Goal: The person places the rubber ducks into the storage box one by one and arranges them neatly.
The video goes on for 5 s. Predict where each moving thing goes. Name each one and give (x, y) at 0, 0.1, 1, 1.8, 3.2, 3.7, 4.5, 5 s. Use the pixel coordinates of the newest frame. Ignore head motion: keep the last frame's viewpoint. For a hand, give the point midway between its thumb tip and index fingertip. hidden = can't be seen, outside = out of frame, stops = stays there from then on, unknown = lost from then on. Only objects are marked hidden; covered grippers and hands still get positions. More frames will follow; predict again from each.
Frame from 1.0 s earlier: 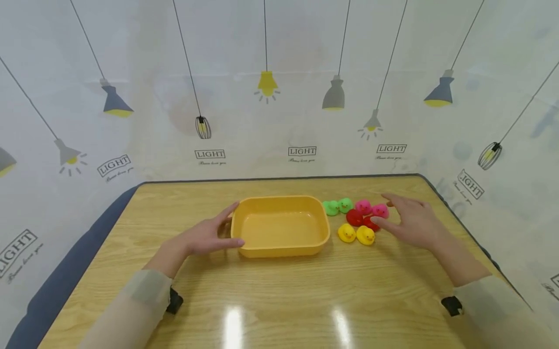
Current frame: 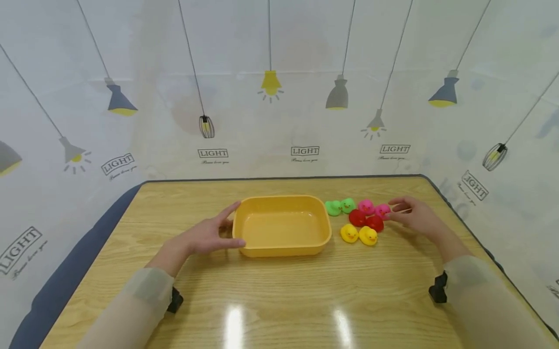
pink rubber duck: (383, 211) (382, 211) (384, 203) (317, 207) (255, 219) stops
right hand: (381, 207) (379, 208) (379, 202) (317, 207) (257, 219) stops

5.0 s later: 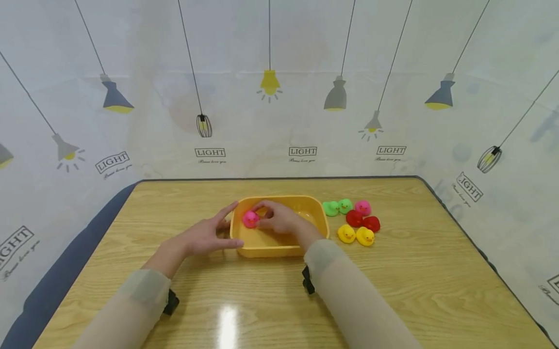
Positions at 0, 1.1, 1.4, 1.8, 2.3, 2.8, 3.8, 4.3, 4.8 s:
yellow rubber duck: (365, 237) (365, 237) (365, 237) (365, 237) (365, 237) (365, 237) (331, 223) (300, 216) (283, 214)
right hand: (256, 217) (324, 205) (348, 218) (365, 231) (363, 235) (363, 236) (332, 223) (302, 218) (285, 214)

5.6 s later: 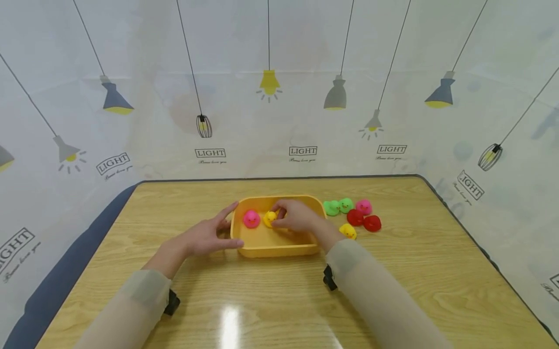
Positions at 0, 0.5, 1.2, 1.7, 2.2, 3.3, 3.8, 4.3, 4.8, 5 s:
right hand: (272, 218) (271, 217) (270, 216) (271, 216) (283, 204) (360, 224) (372, 219) (368, 218) stops

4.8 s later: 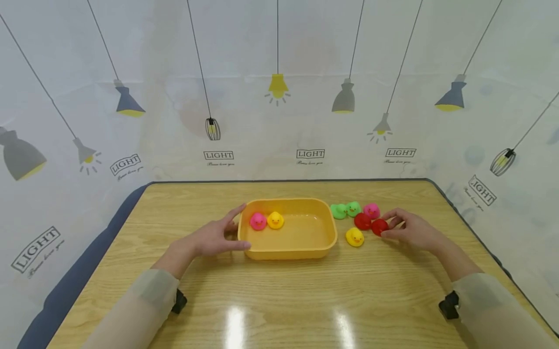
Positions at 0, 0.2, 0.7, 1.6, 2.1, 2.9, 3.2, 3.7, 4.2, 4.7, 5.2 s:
red rubber duck: (380, 227) (380, 227) (379, 220) (319, 214) (296, 210) (293, 221) stops
right hand: (376, 224) (375, 225) (376, 220) (319, 214) (296, 210) (294, 220) (294, 219) (294, 218) (295, 218) (294, 212) (325, 209)

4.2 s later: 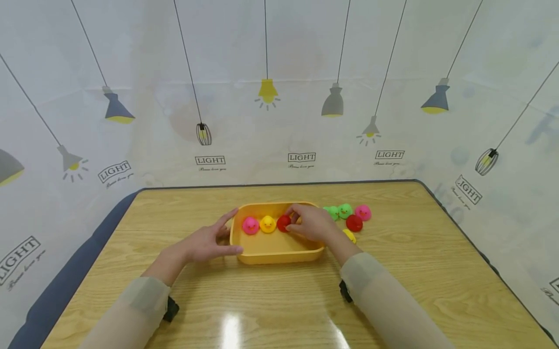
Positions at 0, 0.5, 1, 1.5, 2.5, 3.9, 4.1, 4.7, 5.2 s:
pink rubber duck: (362, 212) (362, 212) (362, 212) (362, 212) (363, 212) (361, 203) (350, 202) (311, 213) (302, 221)
right hand: (287, 221) (286, 215) (317, 211) (356, 222) (360, 207) (357, 202) (348, 203) (311, 214) (303, 218)

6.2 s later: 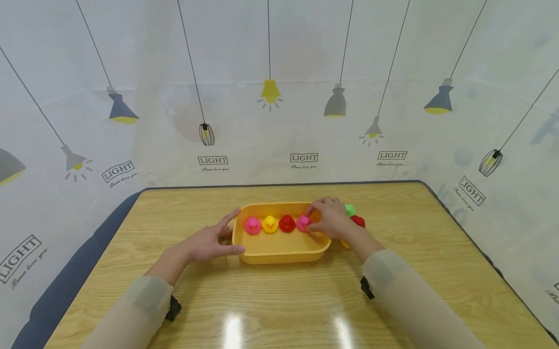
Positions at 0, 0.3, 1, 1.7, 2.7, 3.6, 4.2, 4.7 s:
yellow rubber duck: (345, 243) (345, 243) (345, 243) (345, 243) (345, 243) (345, 238) (331, 233) (299, 232)
right hand: (306, 220) (305, 220) (305, 217) (330, 215) (352, 238) (345, 236) (332, 233) (302, 232)

